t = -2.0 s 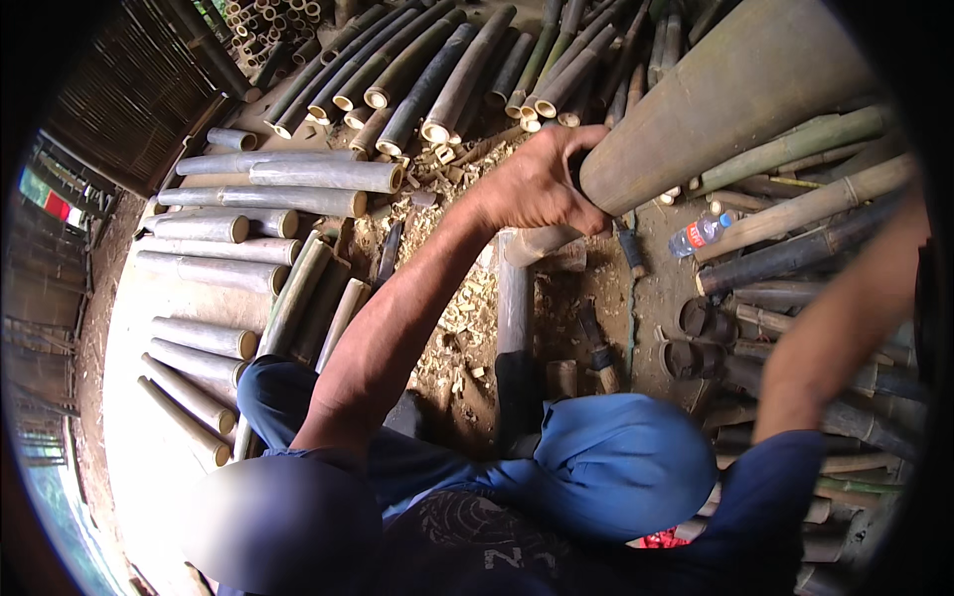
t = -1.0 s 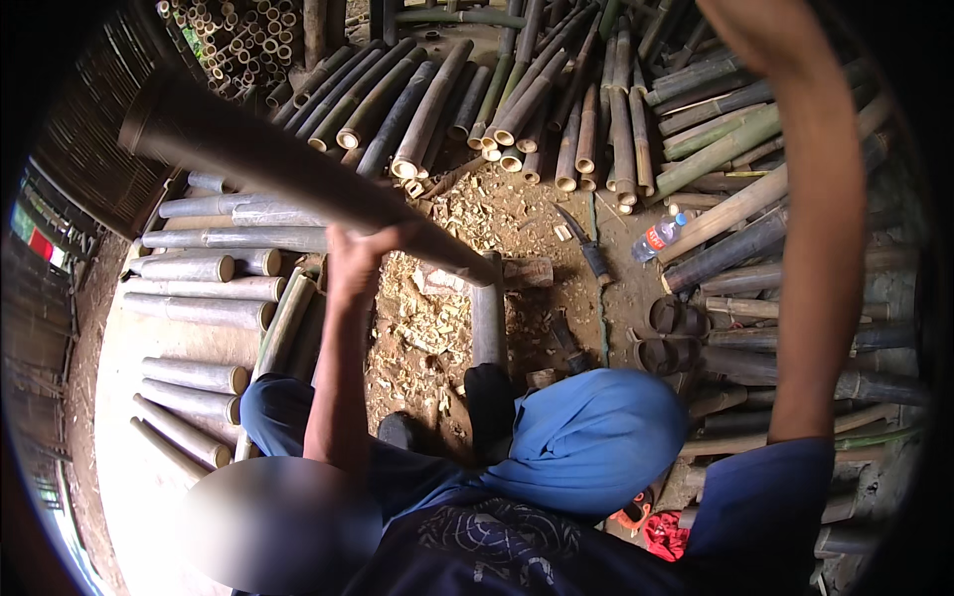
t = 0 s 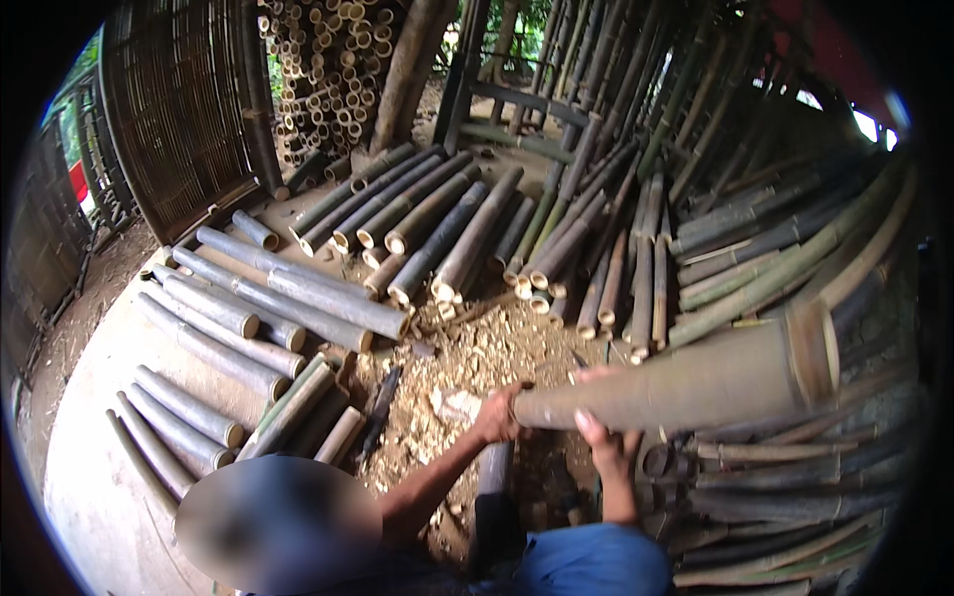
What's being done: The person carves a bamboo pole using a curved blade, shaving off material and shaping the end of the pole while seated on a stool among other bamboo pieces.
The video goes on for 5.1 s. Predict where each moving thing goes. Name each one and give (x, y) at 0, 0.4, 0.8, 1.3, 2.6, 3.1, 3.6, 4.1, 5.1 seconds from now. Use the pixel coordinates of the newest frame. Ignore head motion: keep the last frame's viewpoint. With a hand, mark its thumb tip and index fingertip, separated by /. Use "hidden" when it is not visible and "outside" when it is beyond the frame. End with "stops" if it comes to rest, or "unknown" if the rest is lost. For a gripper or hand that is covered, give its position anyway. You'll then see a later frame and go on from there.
long brown bamboo pole: (611, 402) (658, 387) (492, 347) (464, 336) stops
curved carving knife with black-wrapped handle: (566, 489) (566, 489) (559, 471) (549, 448) (517, 433) (522, 371) (535, 413) (545, 348) (515, 420)
left hand: (537, 427)/(535, 387) (577, 456)/(572, 416) (481, 433)/(463, 422) (495, 451)/(479, 412) (516, 499)/(492, 489) (480, 406)/(480, 403) (539, 481)/(551, 453) (551, 395)/(547, 353) (535, 465)/(564, 410)
right hand: (589, 403)/(606, 365) (718, 362)/(706, 321) (568, 497)/(584, 473) (544, 475)/(548, 458) (510, 446)/(507, 462) (515, 410)/(500, 407) (527, 453)/(523, 454) (537, 394)/(537, 390) (520, 456)/(526, 441)

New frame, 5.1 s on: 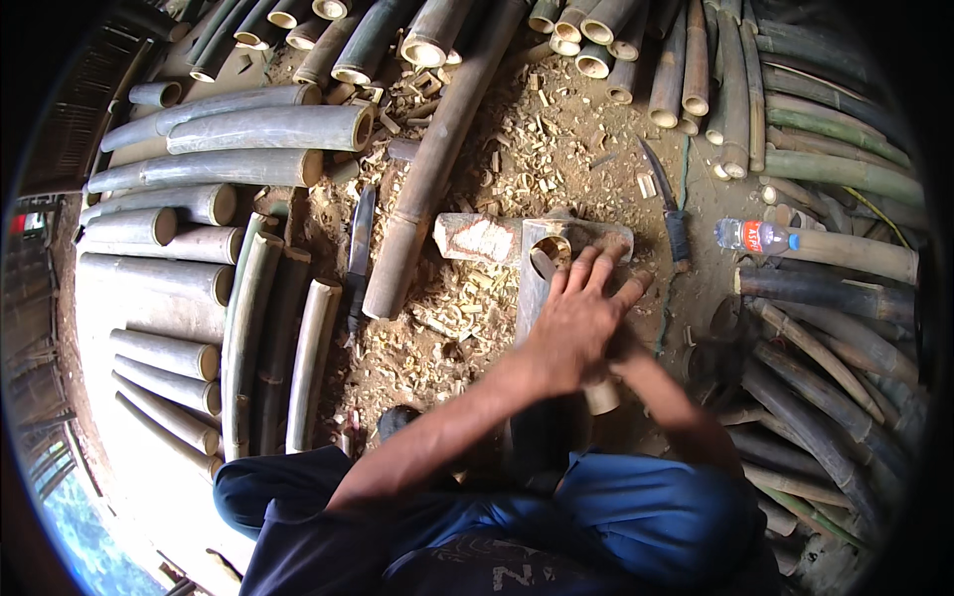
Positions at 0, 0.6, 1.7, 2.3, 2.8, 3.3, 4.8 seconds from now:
curved carving knife with black-wrapped handle: (571, 320) (612, 293) (485, 273) (590, 343) (620, 336) (615, 342) (615, 354)
metal chisel: (349, 432) (349, 432) (349, 432) (349, 432) (345, 420) (343, 409) (510, 244)
thick pale bamboo mallet: (589, 414) (589, 414) (589, 414) (589, 414) (589, 414) (589, 414) (709, 297)
left hand: (591, 360)/(646, 278) (628, 330)/(662, 229) (438, 318)/(440, 300) (620, 384)/(595, 359) (389, 325)/(393, 319) (354, 420)/(331, 415) (489, 168)/(495, 173)
right hand: (565, 315)/(571, 280) (611, 310)/(597, 274) (514, 263)/(494, 276) (562, 309)/(585, 322) (603, 333)/(621, 322) (598, 333)/(616, 317) (706, 378)/(721, 279)

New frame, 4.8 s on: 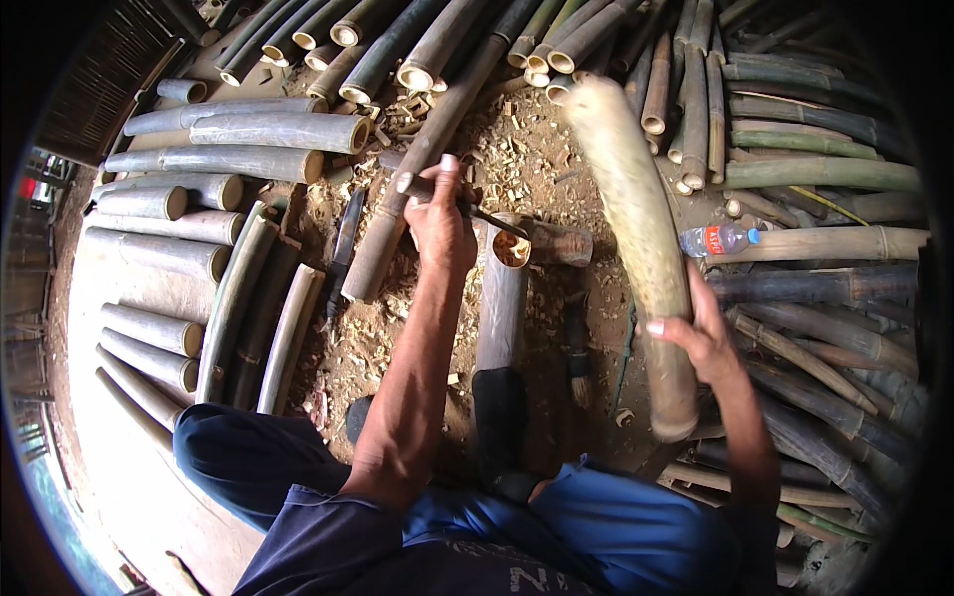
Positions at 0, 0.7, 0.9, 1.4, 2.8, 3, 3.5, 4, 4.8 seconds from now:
long brown bamboo pole: (432, 137) (432, 137) (432, 137) (432, 137) (432, 137) (432, 137) (432, 137) (432, 137) (443, 106)
metal chisel: (459, 206) (457, 236) (456, 246) (474, 250) (551, 274) (556, 278) (554, 204) (531, 183) (551, 142)
thick pale bamboo mallet: (641, 246) (536, 207) (535, 199) (548, 205) (652, 313) (633, 308) (681, 299) (684, 287) (539, 352)
left hand: (450, 162)/(457, 169) (495, 197)/(492, 182) (483, 206)/(485, 194) (478, 221)/(486, 225) (586, 294)/(588, 270) (594, 296)/(598, 275) (612, 218)/(598, 232) (539, 156)/(538, 166) (426, 167)/(409, 158)
right hand: (655, 328)/(660, 245) (589, 256)/(526, 142) (605, 263)/(560, 144) (604, 280)/(569, 157) (625, 379)/(677, 328) (612, 375)/(681, 337) (656, 333)/(695, 305) (624, 350)/(679, 303) (542, 390)/(567, 362)

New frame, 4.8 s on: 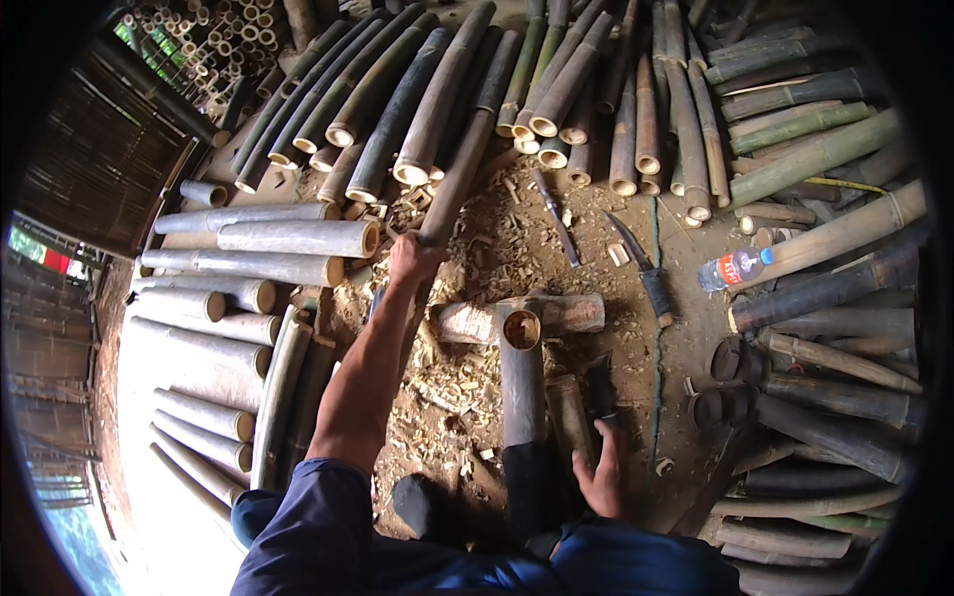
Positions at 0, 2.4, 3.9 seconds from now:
long brown bamboo pole: (452, 194) (761, 334) (687, 349)
thick pale bamboo mallet: (569, 422) (562, 524) hidden
left hand: (446, 256)/(430, 248) (659, 363)/(689, 258) (578, 347)/(561, 313)

